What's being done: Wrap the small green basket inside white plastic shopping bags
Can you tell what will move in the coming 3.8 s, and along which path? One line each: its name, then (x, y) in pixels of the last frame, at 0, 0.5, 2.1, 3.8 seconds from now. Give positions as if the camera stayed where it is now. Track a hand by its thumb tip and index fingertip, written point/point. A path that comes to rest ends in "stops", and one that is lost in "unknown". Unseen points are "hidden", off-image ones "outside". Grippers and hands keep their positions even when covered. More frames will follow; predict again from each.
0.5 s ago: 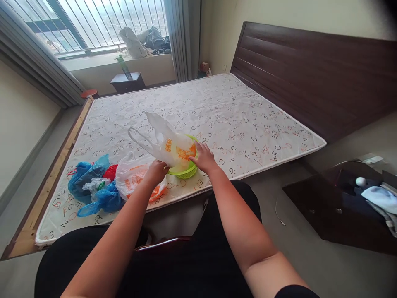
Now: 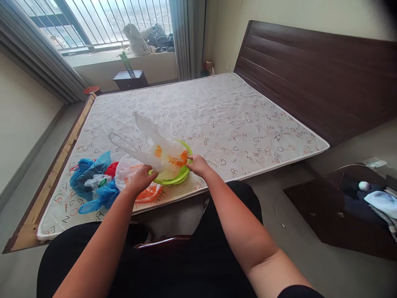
white shopping bag with orange print: (163, 154) (163, 156) (167, 142) (173, 170)
left hand: (157, 171)/(157, 170) (163, 178)/(163, 182) unknown
right hand: (187, 165)/(184, 159) (177, 160)/(179, 145) (173, 157)/(161, 156) (188, 174)/(193, 180)

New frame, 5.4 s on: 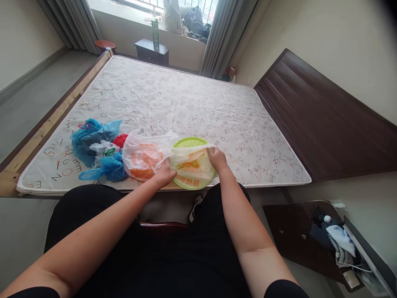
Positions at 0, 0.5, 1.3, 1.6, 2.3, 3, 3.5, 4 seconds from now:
white shopping bag with orange print: (191, 163) (194, 172) (192, 173) (194, 168) (192, 168) (192, 164) (187, 170) (174, 172)
small green plastic basket: (193, 162) (193, 174) (192, 175) (194, 171) (192, 171) (191, 170) (188, 174) (178, 179)
left hand: (173, 171)/(173, 156) (175, 170)/(177, 153) (175, 157)/(185, 165) unknown
right hand: (207, 147)/(209, 149) (201, 150)/(200, 146) (206, 150)/(199, 159) (225, 154)/(218, 155) (226, 174)/(223, 175) (215, 167)/(214, 164) (211, 171)/(209, 165) (203, 172)/(201, 165)

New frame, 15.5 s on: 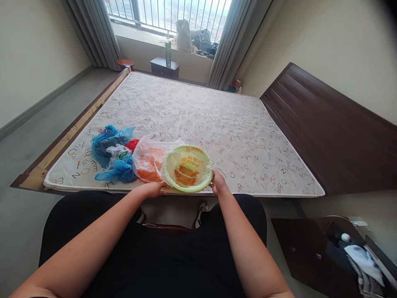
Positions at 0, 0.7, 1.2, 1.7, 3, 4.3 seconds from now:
white shopping bag with orange print: (187, 168) (187, 168) (187, 168) (186, 168) (181, 170) (173, 164)
small green plastic basket: (189, 170) (188, 170) (188, 170) (187, 170) (180, 173) (174, 167)
bunch of small blue and white crumpled bags: (120, 166) (120, 166) (124, 167) (123, 156) (176, 182) (176, 182)
right hand: (211, 168)/(210, 170) (210, 169)/(210, 171) (209, 168)/(208, 170) (207, 168)/(206, 168) (201, 169)/(199, 166) (195, 154)/(192, 154)

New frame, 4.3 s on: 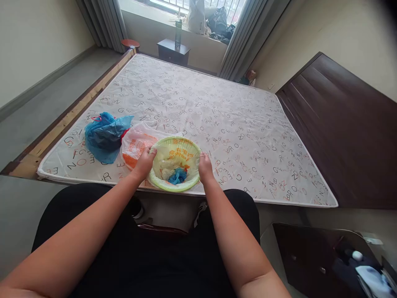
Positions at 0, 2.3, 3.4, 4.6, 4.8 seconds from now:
white shopping bag with orange print: (176, 161) (174, 178) stops
small green plastic basket: (176, 166) (174, 183) stops
left hand: (157, 148)/(158, 148) (160, 149)/(163, 155) (160, 153)/(160, 154) (158, 150)/(155, 151) (156, 149)/(154, 150)

